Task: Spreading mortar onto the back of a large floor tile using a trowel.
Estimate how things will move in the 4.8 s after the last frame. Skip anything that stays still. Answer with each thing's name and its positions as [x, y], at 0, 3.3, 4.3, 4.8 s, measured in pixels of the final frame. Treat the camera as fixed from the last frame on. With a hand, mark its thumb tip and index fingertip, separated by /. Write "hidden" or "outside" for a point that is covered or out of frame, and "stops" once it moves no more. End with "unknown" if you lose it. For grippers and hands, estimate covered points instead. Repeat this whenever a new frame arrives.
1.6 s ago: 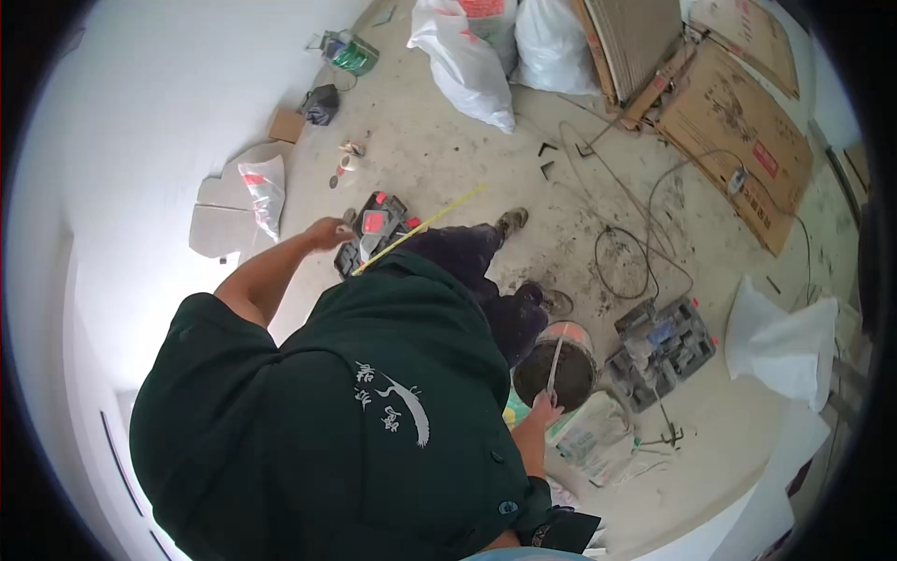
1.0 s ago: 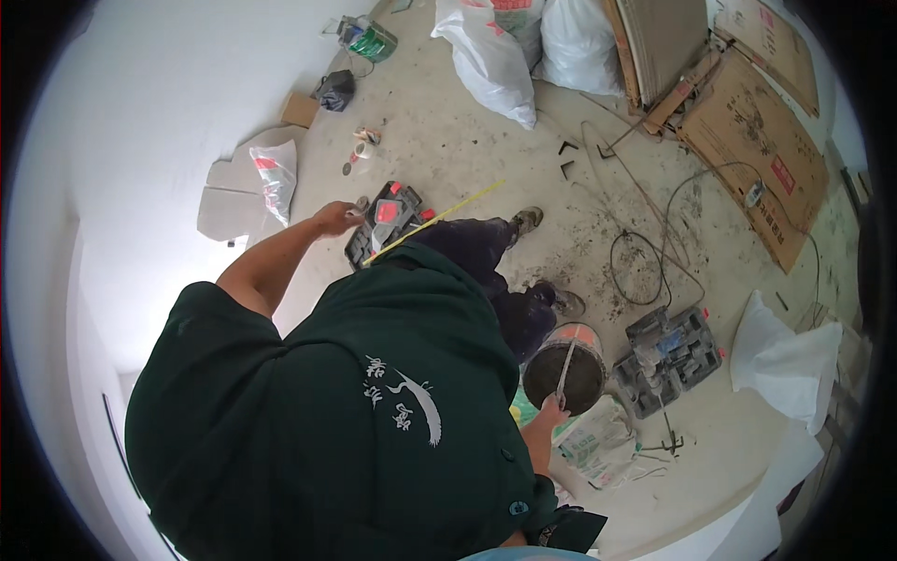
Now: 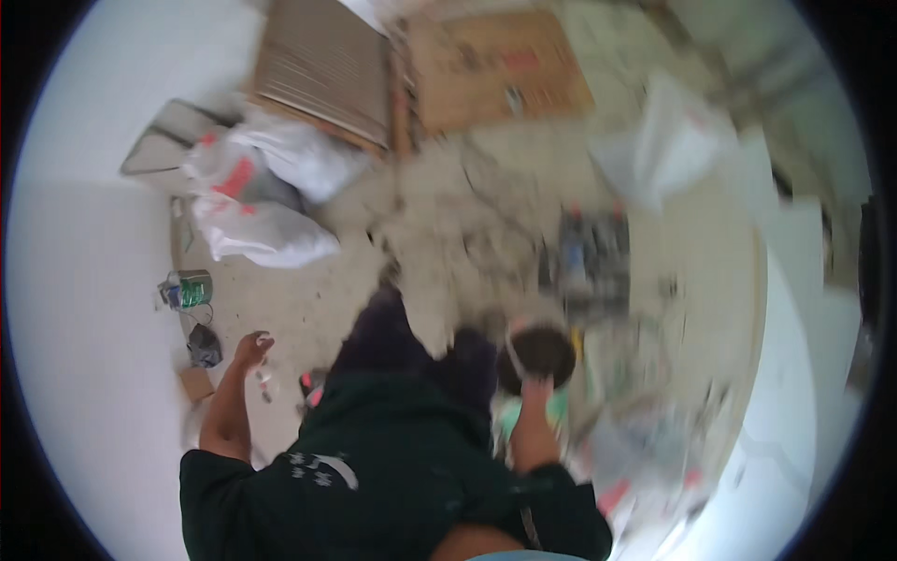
mortar bucket: [537, 356] outside outside outside
left hand: [257, 344]/[252, 336] outside outside outside
right hand: [526, 364]/[524, 356] outside outside outside

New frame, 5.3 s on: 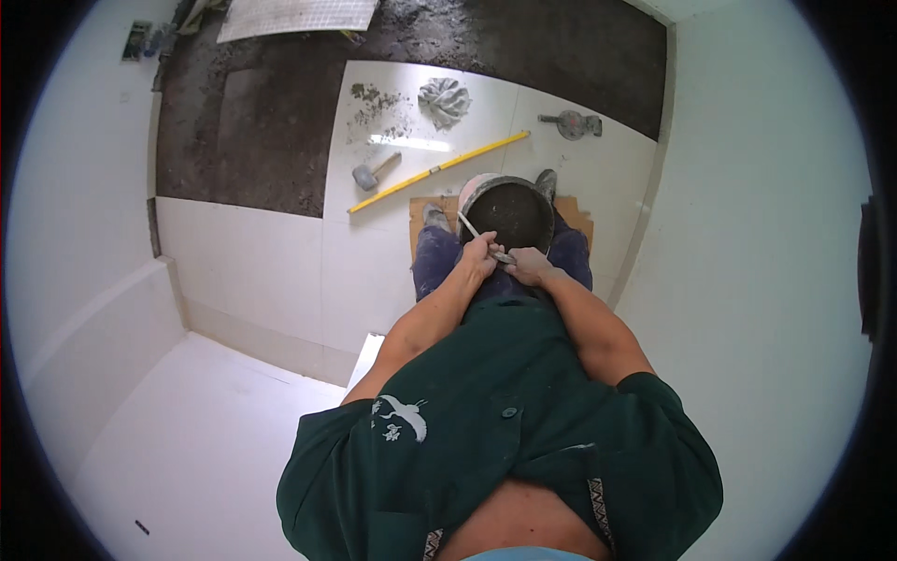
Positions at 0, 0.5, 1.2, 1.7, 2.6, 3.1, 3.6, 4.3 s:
mortar bucket: [506, 216] [497, 153] [453, 32] outside outside stops
left hand: [492, 231]/[489, 234] [478, 159]/[475, 163] [432, 34]/[432, 38] outside outside outside outside outside
right hand: [505, 269]/[512, 265] [500, 198]/[503, 193] [464, 43]/[464, 45] outside outside [456, 17]/[467, 11] [463, 17]/[469, 9] outside

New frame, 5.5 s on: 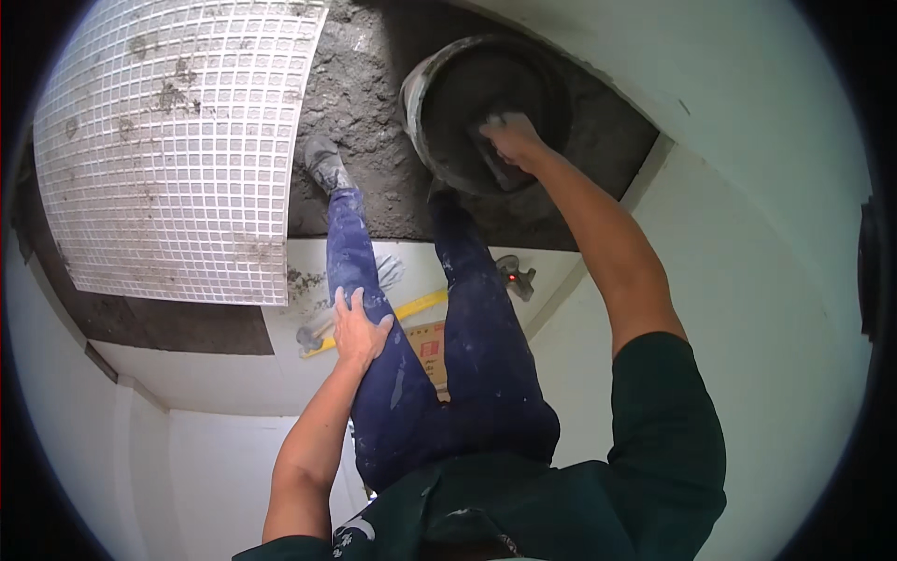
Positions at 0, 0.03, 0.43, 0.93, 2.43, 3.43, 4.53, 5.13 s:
steel trowel: [498, 144] [495, 146] [491, 136] [505, 122] [532, 144] [487, 129] [505, 148] [492, 125]
left hand: [388, 321]/[357, 290] [391, 324]/[360, 294] [404, 320]/[373, 294] [412, 315]/[377, 292] [402, 317]/[371, 296] [399, 312]/[365, 293] [389, 312]/[357, 292] [406, 306]/[373, 288]
right hand: [487, 140]/[497, 144] [480, 134]/[490, 138] [481, 135]/[489, 130] [505, 152]/[515, 140] [521, 139]/[527, 152] [490, 162]/[505, 162] [503, 155]/[516, 160] [502, 152]/[515, 142]

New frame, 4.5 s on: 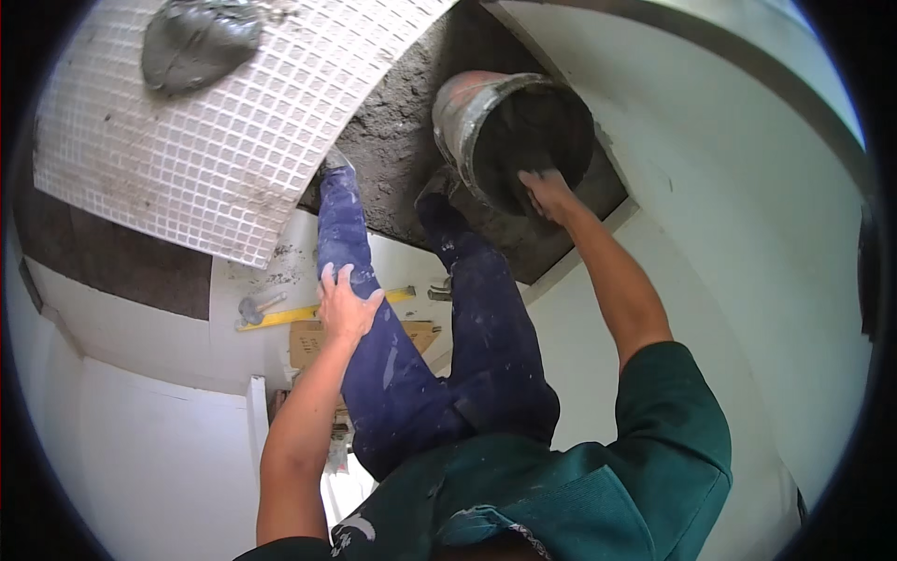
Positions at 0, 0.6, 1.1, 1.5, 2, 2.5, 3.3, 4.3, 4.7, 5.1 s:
steel trowel: [530, 171] [521, 146] [523, 146] [276, 26] [555, 164] [517, 144] [437, 96] [517, 151] [527, 141] [539, 141]
left hand: [378, 293]/[348, 266] [393, 291]/[362, 266] [384, 285]/[354, 258] [374, 282]/[342, 255] [376, 290]/[347, 263] [391, 292]/[360, 267] [374, 286]/[343, 258] [388, 298]/[360, 273] [395, 293]/[367, 268] [386, 288]/[357, 261]
right hand: [521, 176]/[528, 184] [521, 173]/[531, 168] [531, 186]/[542, 181] [266, 74]/[279, 64] [538, 179]/[543, 188] [509, 161]/[517, 166] [435, 141]/[440, 154] [504, 141]/[511, 150] [518, 169]/[525, 171] [528, 171]/[532, 179]

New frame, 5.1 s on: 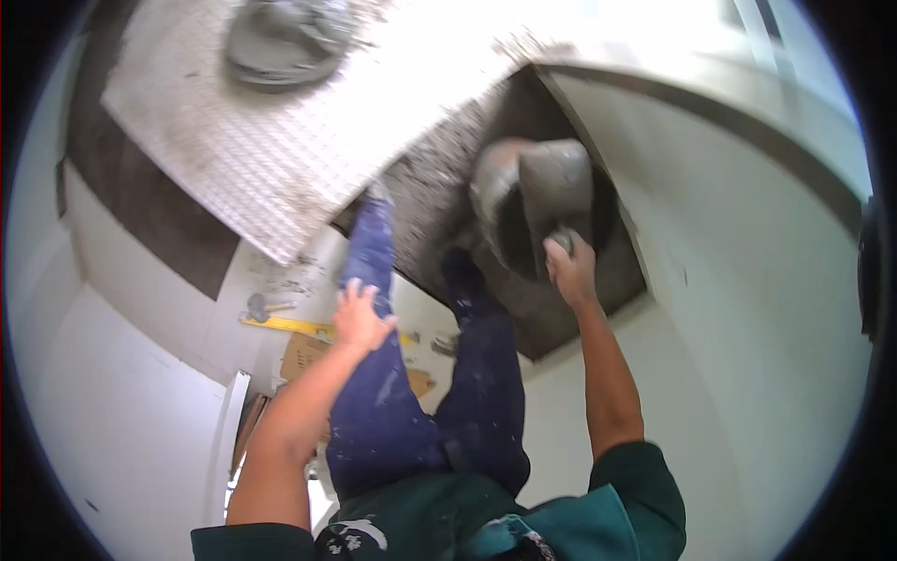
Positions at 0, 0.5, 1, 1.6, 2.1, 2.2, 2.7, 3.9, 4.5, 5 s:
steel trowel: [558, 213] [355, 63] [556, 236] [550, 216] [515, 187] [470, 149] [462, 122] [555, 223] [335, 34] [319, 13]
left hand: [389, 321]/[369, 289] [380, 310]/[359, 279] [381, 324]/[363, 292] [401, 326]/[380, 294] [386, 316]/[365, 284] [382, 314]/[362, 281] [378, 309]/[358, 280] [385, 325]/[363, 297] [358, 298]/[338, 269] [319, 255]/[309, 256]
right hand: [543, 239]/[546, 248] [323, 112]/[337, 101] [540, 231]/[541, 247] [543, 250]/[554, 248] [518, 225]/[524, 236] [465, 187]/[469, 200] [411, 190]/[424, 169] [544, 247]/[550, 256] [324, 83]/[343, 70] outside/[348, 18]

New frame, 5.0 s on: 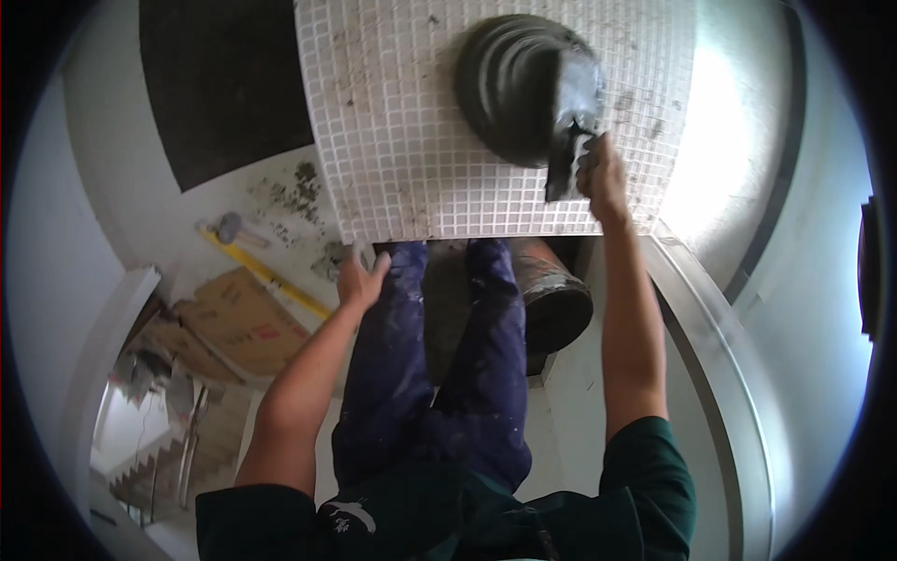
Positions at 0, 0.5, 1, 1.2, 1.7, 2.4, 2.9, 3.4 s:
steel trowel: [572, 123] [454, 180] [448, 201] [523, 174] [572, 179] [573, 74] [571, 197] [628, 99]
left hand: [384, 256]/[359, 243] [307, 196]/[325, 208] [304, 194]/[320, 208] [308, 189]/[316, 203] [303, 189]/[308, 199] [305, 192]/[308, 205] [298, 187]/[303, 207] [297, 196]/[306, 216]
right hand: [602, 133]/[584, 153] [456, 172]/[463, 180] [429, 232]/[447, 236] [496, 194]/[509, 205] [588, 190]/[569, 191] [545, 82]/[556, 94] [585, 216]/[571, 215] [637, 114]/[619, 111]

